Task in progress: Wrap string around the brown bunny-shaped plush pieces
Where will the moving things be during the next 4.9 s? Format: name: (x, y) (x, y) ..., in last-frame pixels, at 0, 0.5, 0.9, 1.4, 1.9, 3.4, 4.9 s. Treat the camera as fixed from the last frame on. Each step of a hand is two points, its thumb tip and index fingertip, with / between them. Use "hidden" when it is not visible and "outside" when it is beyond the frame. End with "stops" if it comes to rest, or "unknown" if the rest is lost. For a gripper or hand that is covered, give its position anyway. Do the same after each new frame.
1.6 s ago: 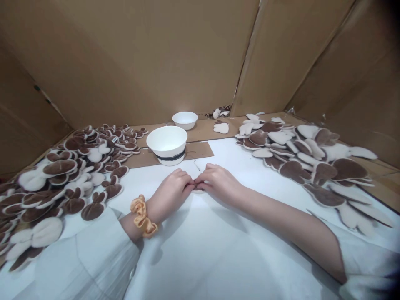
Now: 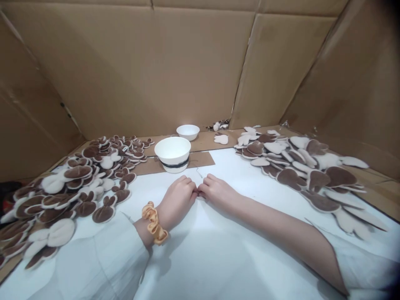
brown and white bunny-shaped plush piece: (198, 193) (196, 193) (204, 188) (213, 163) (214, 147) (202, 174) (192, 195)
white bowl wound with dark string: (173, 154) (173, 154) (173, 154) (177, 144) (181, 140) (183, 149) (183, 149)
thin dark string: (200, 173) (199, 174) (199, 173) (199, 173) (199, 173) (192, 180) (192, 174)
left hand: (194, 192)/(195, 197) (193, 192)/(193, 197) (186, 180)/(188, 170) (166, 155)/(173, 153) (174, 153)/(180, 148) (198, 194)/(198, 192) (192, 183)/(193, 189)
right hand: (199, 193)/(201, 193) (201, 192)/(201, 197) (208, 187)/(208, 190) (221, 166)/(219, 170) (220, 148)/(218, 152) (207, 174)/(208, 180) (196, 192)/(198, 192)

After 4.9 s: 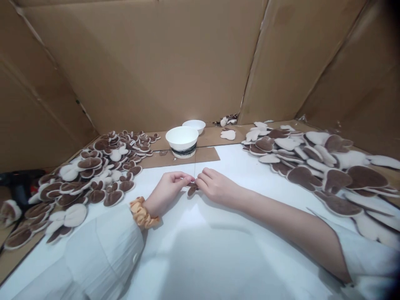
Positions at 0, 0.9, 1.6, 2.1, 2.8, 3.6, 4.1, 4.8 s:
brown and white bunny-shaped plush piece: (193, 188) (197, 177) (206, 168) (199, 178) (197, 190) (191, 181) (193, 189) (194, 179)
thin dark string: (194, 168) (198, 166) (194, 175) (195, 181) (193, 172) stops
left hand: (193, 177)/(194, 183) (188, 177)/(190, 179) (181, 181)/(183, 181) (188, 194)/(191, 195) (192, 187)/(196, 189) (185, 184)/(188, 187) (185, 190)/(191, 190) (181, 187)/(187, 187)
right hand: (197, 185)/(200, 186) (202, 176)/(205, 178) (212, 169)/(211, 172) (206, 178)/(206, 182) (199, 189)/(202, 193) (197, 181)/(197, 184) (197, 186)/(200, 190) (200, 179)/(198, 182)

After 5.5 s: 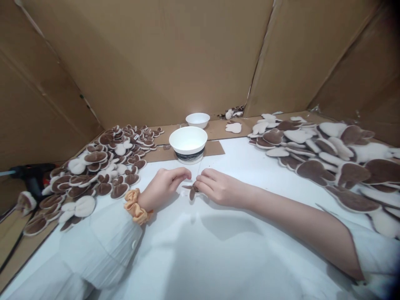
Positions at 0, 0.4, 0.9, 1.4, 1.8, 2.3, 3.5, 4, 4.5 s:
brown and white bunny-shaped plush piece: (193, 190) (197, 173) (198, 179) (200, 182) (192, 193) (197, 178) (194, 191) (196, 177) (197, 181)
thin dark string: (199, 167) (202, 162) (208, 162) (205, 164) (200, 170) (202, 166) (202, 169) (197, 164) (200, 167)
left hand: (184, 176)/(189, 180) (186, 177)/(192, 180) (188, 190)/(196, 185) (187, 191)/(195, 187) (193, 185)/(192, 192) (195, 183)/(192, 181) (193, 184)/(192, 197) (191, 175)/(193, 184) (192, 178)/(193, 185)
right hand: (201, 189)/(201, 189) (204, 174)/(201, 176) (199, 179)/(205, 185) (200, 185)/(206, 190) (202, 195)/(200, 194) (203, 180)/(200, 181) (202, 196)/(201, 193) (198, 181)/(196, 169) (198, 187)/(198, 182)

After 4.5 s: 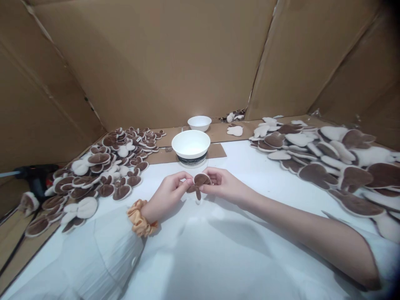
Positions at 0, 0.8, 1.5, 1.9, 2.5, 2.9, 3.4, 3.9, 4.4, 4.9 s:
brown and white bunny-shaped plush piece: (199, 182) (202, 188) (206, 171) (209, 170) (203, 184) (201, 189) (206, 170) (216, 157) (221, 151) (220, 156)
thin dark string: (202, 169) (203, 171) (199, 180) (202, 180) (197, 180) (195, 181) (199, 177) (208, 165) (212, 161) (213, 166)
left hand: (194, 179)/(195, 187) (193, 183)/(195, 187) (202, 179)/(201, 184) (203, 182)/(199, 191) (193, 183)/(193, 184) (198, 185)/(196, 191) (203, 179)/(199, 186) (212, 168)/(213, 158) (211, 165)/(213, 168) (209, 174)/(213, 177)
right hand: (201, 188)/(201, 184) (200, 194)/(200, 199) (202, 171)/(208, 174) (201, 172)/(215, 176) (201, 189)/(204, 183) (203, 195)/(192, 182) (202, 174)/(206, 178) (212, 160)/(213, 166) (217, 152)/(220, 160) (212, 160)/(218, 162)

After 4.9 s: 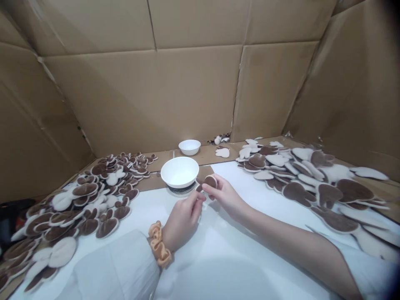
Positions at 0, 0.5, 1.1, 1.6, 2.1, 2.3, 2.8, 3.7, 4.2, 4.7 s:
brown and white bunny-shaped plush piece: (209, 182) (206, 198) (206, 202) (204, 188) (206, 187) (208, 188) (208, 189) (217, 172) (211, 172) (206, 179)
white bowl wound with dark string: (180, 175) (180, 175) (180, 175) (180, 175) (180, 175) (180, 175) (180, 175) (180, 175) (180, 175) (178, 163)
thin dark string: (204, 193) (200, 198) (200, 199) (196, 196) (198, 195) (200, 195) (201, 195) (207, 190) (208, 202) (199, 193)
left hand: (200, 201)/(204, 204) (195, 202)/(200, 203) (196, 200)/(198, 202) (202, 197)/(203, 200) (204, 196)/(205, 200) (203, 197)/(204, 200) (197, 197)/(201, 200) (198, 198)/(207, 199) (179, 191)/(179, 179) (178, 173)/(177, 162)
right hand: (202, 186)/(208, 187) (208, 207)/(205, 202) (207, 210)/(203, 200) (200, 191)/(205, 188) (201, 194)/(203, 185) (201, 193)/(208, 188) (203, 191)/(210, 188) (215, 175)/(219, 174) (208, 175)/(211, 175) (205, 184)/(204, 184)

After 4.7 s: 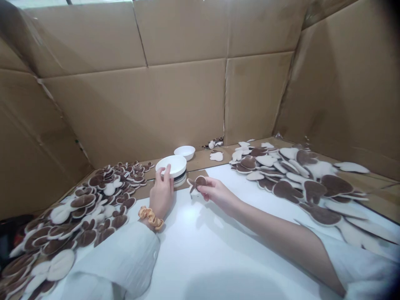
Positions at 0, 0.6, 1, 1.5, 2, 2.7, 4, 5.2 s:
brown and white bunny-shaped plush piece: (198, 183) (194, 197) (192, 197) (195, 199) (195, 199) (191, 197) (188, 201) (190, 211)
thin dark string: (192, 197) (189, 186) (189, 185) (188, 188) (188, 188) (187, 185) (187, 187) (188, 192)
left hand: (173, 180)/(172, 169) (190, 198)/(193, 199) (188, 198)/(189, 198) (191, 202)/(193, 203) (195, 204)/(195, 205) (192, 202)/(191, 204) (190, 202)/(186, 193) (191, 211)/(188, 201)
right hand: (197, 188)/(197, 188) (196, 202)/(195, 200) (199, 203)/(192, 201) (197, 207)/(198, 203) (197, 202)/(201, 202) (197, 199)/(196, 199) (193, 199)/(193, 195) (196, 208)/(197, 212)

